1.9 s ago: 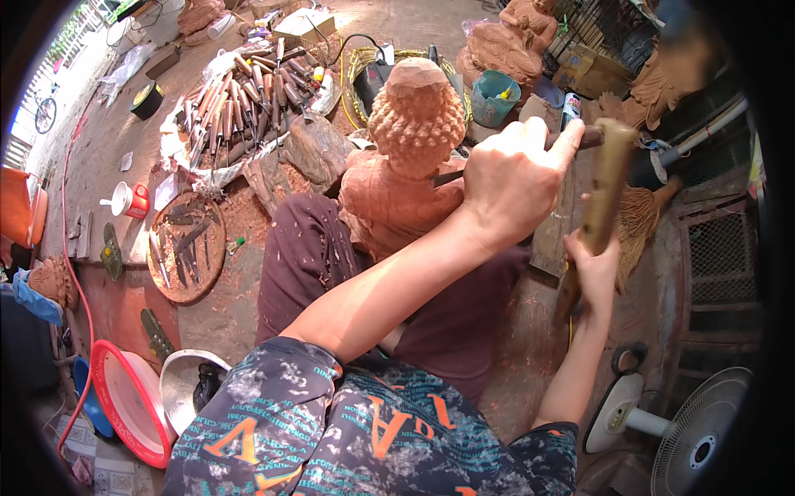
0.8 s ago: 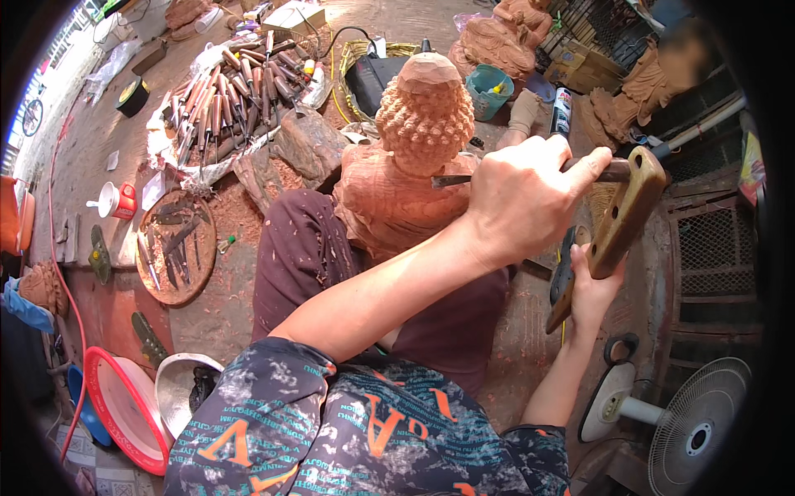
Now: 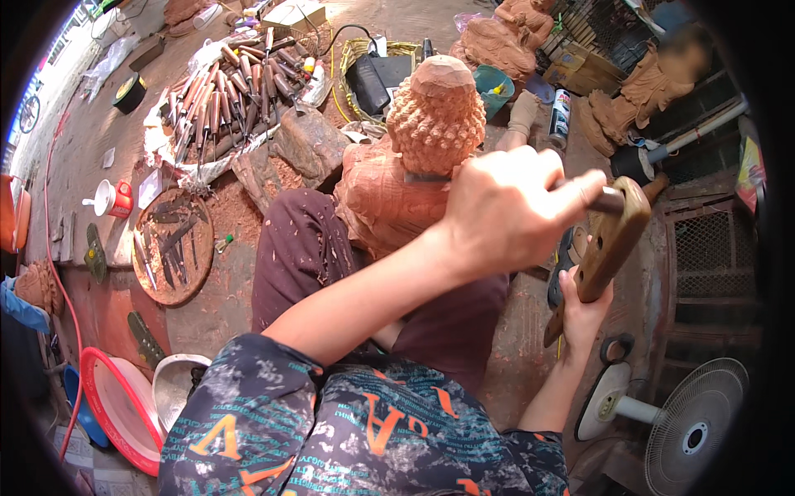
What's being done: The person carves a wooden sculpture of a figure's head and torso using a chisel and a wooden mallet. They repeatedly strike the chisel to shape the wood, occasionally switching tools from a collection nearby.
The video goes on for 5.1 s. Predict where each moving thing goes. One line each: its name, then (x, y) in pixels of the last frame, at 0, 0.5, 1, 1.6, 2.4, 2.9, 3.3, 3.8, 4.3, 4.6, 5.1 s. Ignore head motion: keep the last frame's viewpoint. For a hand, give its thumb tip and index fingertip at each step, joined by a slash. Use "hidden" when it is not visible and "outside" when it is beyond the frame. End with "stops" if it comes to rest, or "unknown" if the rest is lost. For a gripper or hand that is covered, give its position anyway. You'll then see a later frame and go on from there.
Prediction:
wood-handled steel chisel: (515, 188) (541, 200) (538, 204) (533, 226) (531, 218) (531, 247) (535, 240) (533, 232) (522, 247) (529, 245) (531, 240)
flat yellowish wooden mallet with holes: (599, 263) (606, 285) (605, 289) (599, 301) (594, 302) (596, 327) (600, 339) (598, 335) (589, 331) (597, 347) (600, 342)
left hand: (573, 205)/(601, 180) (594, 229)/(623, 194) (585, 236)/(614, 201) (580, 260)/(615, 234) (578, 258)/(614, 227) (580, 310)/(617, 273) (583, 296)/(608, 260) (579, 282)/(602, 249) (567, 292)/(592, 264) (570, 305)/(595, 271) (576, 300)/(597, 263)
right hand: (561, 275)/(583, 256) (582, 275)/(615, 248) (574, 283)/(609, 262) (566, 294)/(601, 272) (558, 302)/(595, 282) (571, 311)/(609, 295) (580, 319)/(615, 304) (570, 318)/(607, 304) (554, 321)/(581, 310) (577, 326)/(615, 316) (567, 325)/(606, 315)

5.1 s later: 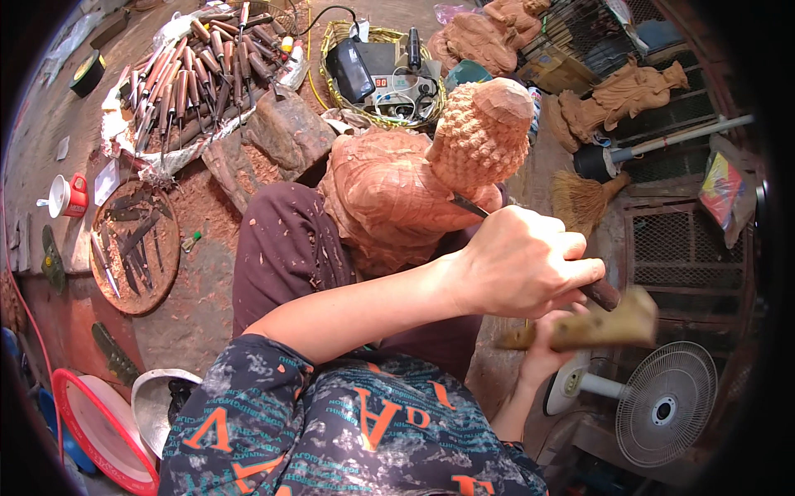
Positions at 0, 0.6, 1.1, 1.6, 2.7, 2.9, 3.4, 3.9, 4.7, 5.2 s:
wood-handled steel chisel: (534, 248) (535, 251) (529, 265) (528, 271) (518, 292) (513, 290) (539, 262) (521, 310) (506, 303) (499, 294)
flat yellowish wooden mallet with holes: (579, 330) (578, 336) (575, 351) (574, 365) (596, 398) (597, 403) (617, 370) (652, 379) (564, 453) (560, 458)
left hand: (572, 300)/(593, 271) (571, 303)/(591, 273) (566, 328)/(590, 296) (558, 342)/(572, 310) (544, 365)/(576, 329) (533, 373)/(566, 336) (548, 365)/(553, 314) (551, 399)/(588, 362) (526, 389)/(541, 358) (528, 386)/(552, 357)
right hand: (547, 316)/(583, 306) (548, 324)/(582, 312) (551, 335)/(584, 330) (547, 343)/(583, 337) (569, 357)/(604, 359) (556, 369)/(610, 360) (595, 339)/(619, 334) (588, 355)/(604, 346) (534, 411)/(581, 394) (530, 408)/(578, 386)

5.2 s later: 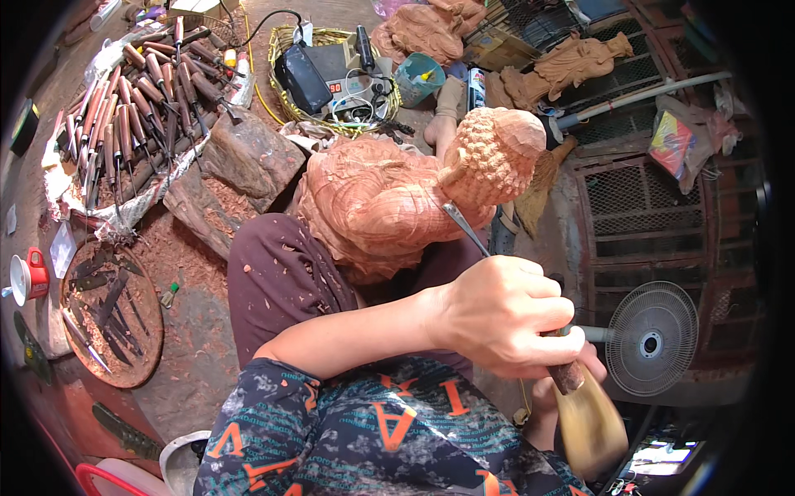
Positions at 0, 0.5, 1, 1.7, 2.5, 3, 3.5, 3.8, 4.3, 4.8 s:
wood-handled steel chisel: (514, 295) (516, 307) (511, 303) (504, 296) (502, 300) (494, 295) (497, 282) (466, 316) (378, 297) (504, 278)
flat yellowish wooden mallet with holes: (583, 408) (597, 396) (592, 421) (592, 382) (588, 419) (563, 397) (569, 387) (534, 368) (461, 314) (478, 328)
left hand: (554, 363)/(570, 338) (550, 371)/(566, 350) (558, 369)/(573, 345) (546, 361)/(568, 338) (541, 372)/(558, 341) (544, 350)/(561, 328) (546, 357)/(562, 321) (502, 343)/(538, 298) (415, 277)/(433, 201) (531, 306)/(558, 292)
right hand: (547, 376)/(580, 348) (543, 370)/(578, 348) (559, 355)/(584, 357) (544, 353)/(574, 343) (560, 362)/(590, 367) (542, 352)/(560, 347) (539, 350)/(563, 347) (494, 357)/(508, 339) (447, 344)/(457, 326) (454, 340)/(463, 313)

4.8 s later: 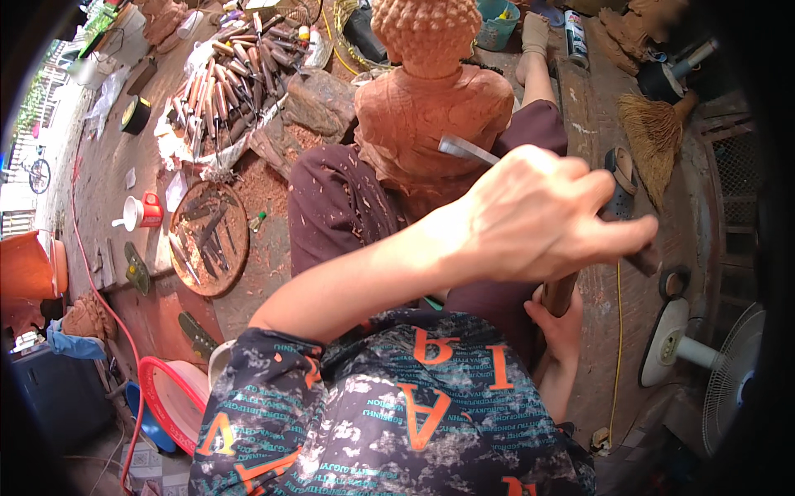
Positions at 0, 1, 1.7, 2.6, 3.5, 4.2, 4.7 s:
wood-handled steel chisel: (549, 198) (565, 133) (563, 126) (554, 129) (563, 129) (561, 132) (557, 140)
flat yellowish wooden mallet with holes: (558, 295) (640, 249) (646, 245) (652, 238) (662, 235) (664, 252) (667, 254)
left hand: (594, 250)/(633, 232) (636, 186)/(614, 151) (635, 179)/(614, 145) (621, 187)/(606, 149) (640, 190)/(611, 149) (634, 187)/(602, 149) (636, 216)/(596, 165)
right hand: (524, 303)/(544, 273) (609, 234)/(640, 215) (616, 226)/(643, 208) (620, 217)/(648, 199) (626, 219)/(652, 208) (622, 227)/(655, 207) (629, 234)/(664, 209)

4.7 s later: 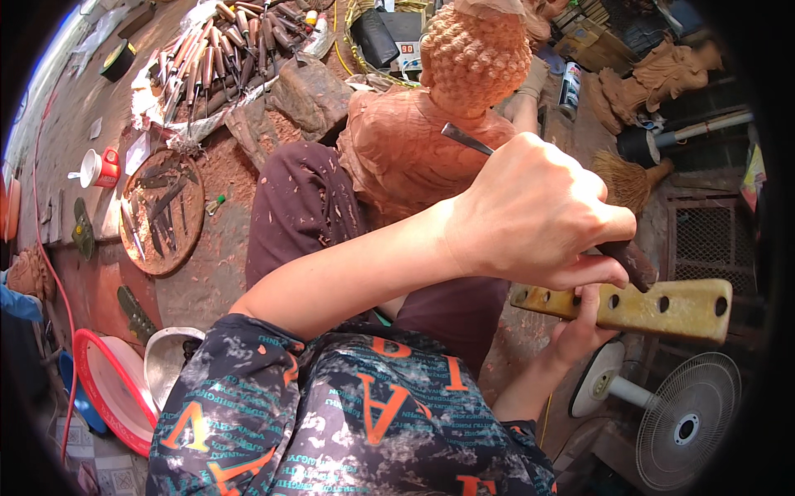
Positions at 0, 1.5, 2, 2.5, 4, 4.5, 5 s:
wood-handled steel chisel: (551, 200) (547, 196) (561, 197) (558, 194) (538, 221) (516, 207) (550, 240)
flat yellowish wooden mallet with holes: (617, 308) (631, 296) (642, 314) (635, 305) (645, 364) (636, 376) (627, 370)
left hand: (605, 280)/(581, 230) (612, 279)/(587, 229) (621, 278)/(594, 225) (616, 274)/(592, 224) (581, 330)/(567, 272) (553, 335)/(547, 269) (590, 333)/(609, 282)
right hand: (586, 285)/(621, 268) (593, 269)/(631, 255) (607, 282)/(646, 270) (599, 272)/(625, 261) (592, 330)/(628, 314) (588, 325)/(617, 325) (571, 327)/(616, 315)

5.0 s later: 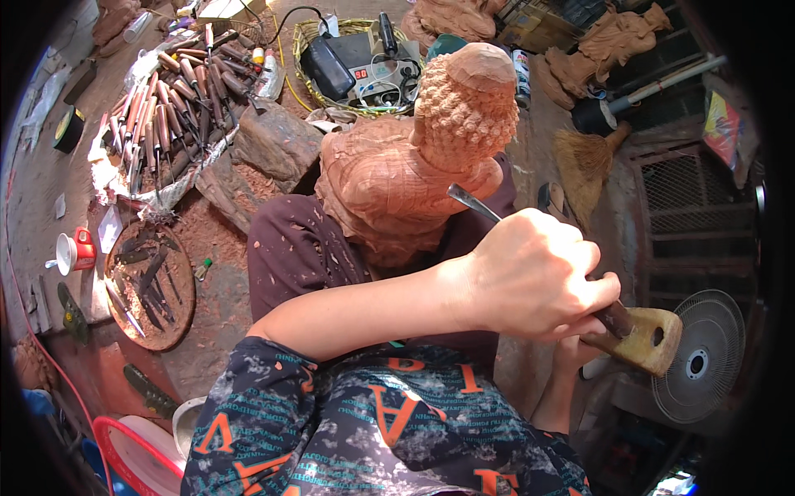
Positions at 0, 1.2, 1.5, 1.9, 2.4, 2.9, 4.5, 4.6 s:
wood-handled steel chisel: (540, 257) (534, 235) (532, 240) (533, 248) (529, 261) (527, 266) (519, 265) (517, 267)
flat yellowish wooden mallet with holes: (625, 340) (612, 313) (618, 319) (631, 345) (640, 361) (644, 380) (644, 407) (644, 409)
left hand: (587, 326)/(597, 283) (588, 310)/(580, 267) (589, 311)/(581, 268) (581, 327)/(574, 281) (573, 357)/(562, 299) (566, 362)/(552, 304) (561, 374)/(548, 305) (561, 376)/(547, 306)
right hand: (568, 317)/(605, 294) (573, 297)/(594, 286) (574, 303)/(596, 291) (572, 315)/(612, 299) (595, 330)/(611, 315) (594, 364)/(637, 327) (612, 326)/(629, 324) (613, 326)/(632, 325)

